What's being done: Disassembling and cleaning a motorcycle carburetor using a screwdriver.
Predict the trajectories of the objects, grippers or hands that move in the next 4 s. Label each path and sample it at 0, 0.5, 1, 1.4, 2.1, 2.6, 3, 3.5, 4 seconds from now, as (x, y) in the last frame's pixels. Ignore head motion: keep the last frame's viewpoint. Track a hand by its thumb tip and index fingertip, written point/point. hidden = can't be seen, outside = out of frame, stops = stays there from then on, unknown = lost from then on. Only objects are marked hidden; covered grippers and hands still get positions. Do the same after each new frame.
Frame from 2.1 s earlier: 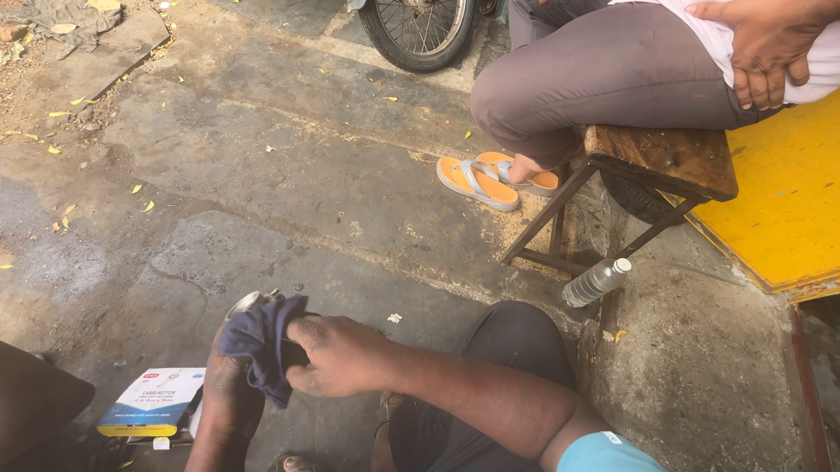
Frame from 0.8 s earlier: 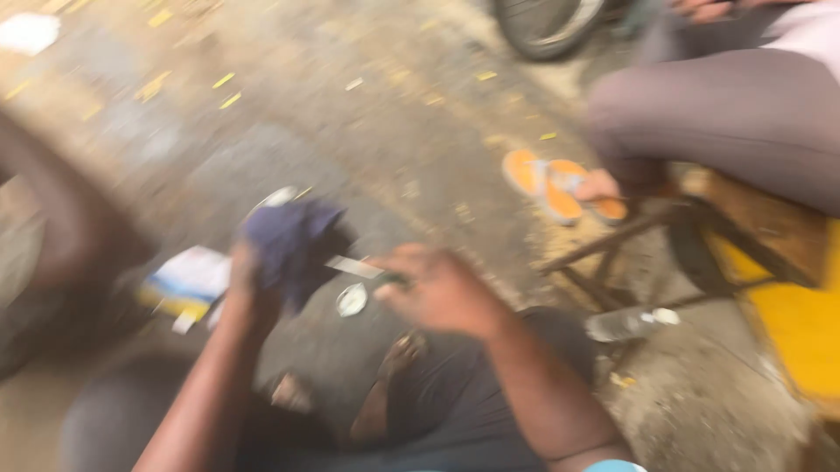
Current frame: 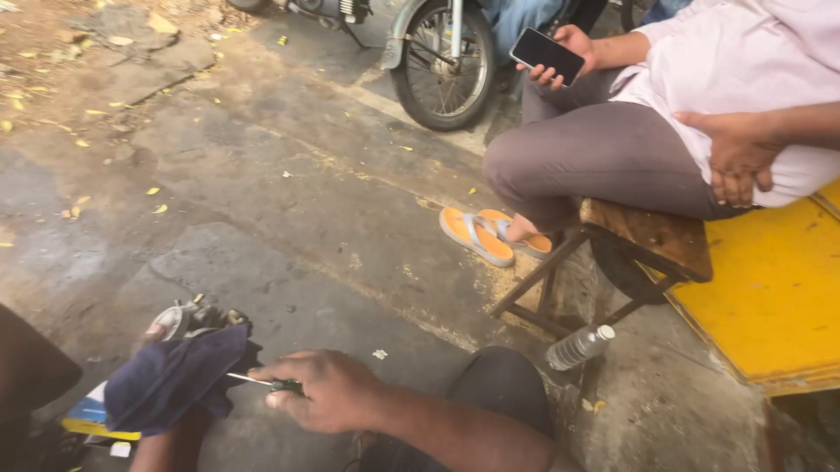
metal carburetor body: (194, 325) (184, 328) (190, 348) (194, 360) (169, 342) (181, 346) (212, 335) (160, 345) (178, 350)
navy blue cloth rag: (177, 378) (186, 383) (204, 397) (222, 409) (202, 395) (222, 384) (237, 383) (201, 393) (232, 371)
green-handled screwdriver: (273, 383) (275, 378) (276, 403) (278, 415) (268, 398) (280, 394) (294, 389) (266, 396) (288, 374)
left hand: (149, 334)/(184, 320) (149, 332)/(154, 313) (152, 355)/(154, 335) (159, 359)/(163, 337) (134, 346)/(130, 318) (153, 348)/(144, 322) (181, 332)/(183, 312) (143, 356)/(138, 331) (154, 341)/(134, 323)
right hand: (270, 405)/(254, 379) (285, 399)/(264, 375) (273, 429)/(256, 402) (273, 431)/(255, 403) (265, 415)/(249, 392) (277, 409)/(257, 385) (284, 406)/(271, 384) (257, 415)/(240, 388) (285, 393)/(262, 374)

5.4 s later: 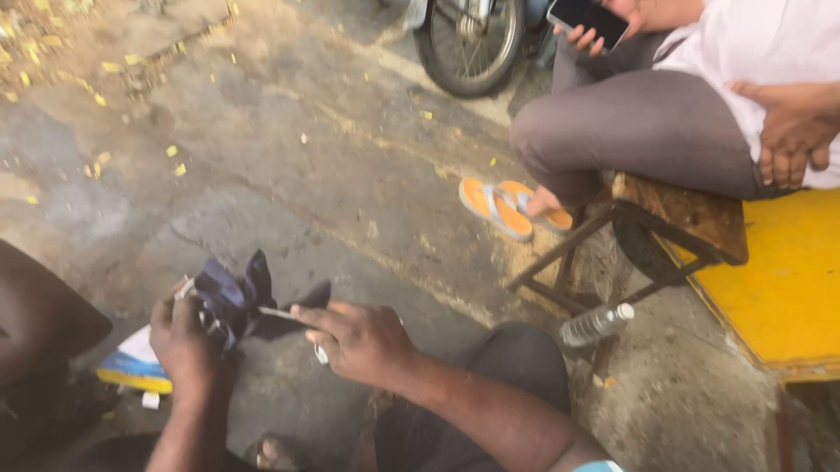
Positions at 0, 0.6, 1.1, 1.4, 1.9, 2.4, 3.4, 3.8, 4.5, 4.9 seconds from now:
metal carburetor body: (201, 308) (205, 313) (201, 309) (200, 309) (200, 309) (197, 310) (213, 292) (202, 303) (195, 313) (185, 312)
navy blue cloth rag: (239, 302) (252, 313) (256, 325) (250, 322) (247, 316) (250, 322) (256, 310) (248, 314) (243, 361) (237, 360)
green-handled screwdriver: (291, 316) (301, 328) (291, 323) (289, 323) (284, 321) (287, 318) (300, 319) (298, 336) (295, 363) (302, 358)
left hand: (192, 299)/(187, 282) (185, 300)/(167, 287) (180, 299)/(170, 282) (168, 303)/(179, 283) (176, 295)/(195, 283) (170, 300)/(169, 282) (191, 285)/(182, 267) (193, 299)/(187, 285) (174, 321)/(156, 288) (161, 320)/(153, 284)
right hand: (310, 338)/(296, 313) (314, 342)/(298, 317) (307, 343)/(282, 325) (308, 341)/(277, 321) (296, 344)/(273, 320) (299, 341)/(278, 317) (299, 336)/(277, 310) (316, 337)/(283, 314) (291, 379)/(271, 354) (301, 376)/(285, 355)

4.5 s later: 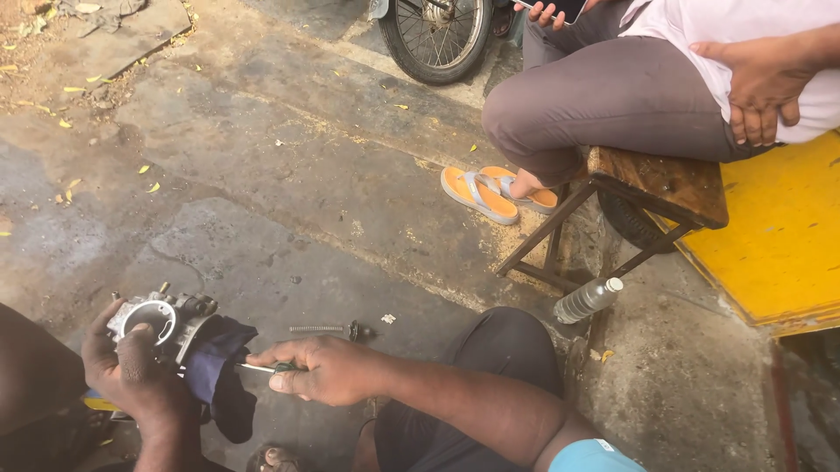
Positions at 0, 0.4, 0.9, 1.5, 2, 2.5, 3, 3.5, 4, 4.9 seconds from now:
metal carburetor body: (167, 325) (156, 325) (174, 318) (181, 328) (189, 322) (183, 308) (178, 311) (187, 321) (203, 321) (271, 298)
navy blue cloth rag: (220, 371) (210, 372) (213, 379) (231, 365) (233, 373) (238, 320) (228, 326) (252, 304) (274, 296) (248, 322)
green-handled screwdriver: (276, 368) (280, 364) (272, 365) (287, 366) (289, 358) (292, 328) (297, 332) (327, 305) (342, 323) (331, 310)
left hand: (144, 335)/(122, 302) (130, 335)/(119, 298) (144, 325)/(134, 294) (154, 326)/(143, 301) (161, 320)/(143, 292) (160, 309)/(136, 292) (134, 311)/(142, 290) (127, 317)/(174, 284) (148, 312)/(196, 284) (206, 308)/(235, 296)
right hand: (271, 385)/(250, 361) (281, 382)/(261, 363) (278, 365)/(253, 358) (294, 379)/(275, 361) (293, 370)/(271, 353) (291, 336)/(263, 313) (294, 345)/(268, 319) (332, 313)/(316, 302) (339, 323)/(317, 306) (343, 332)/(323, 305)

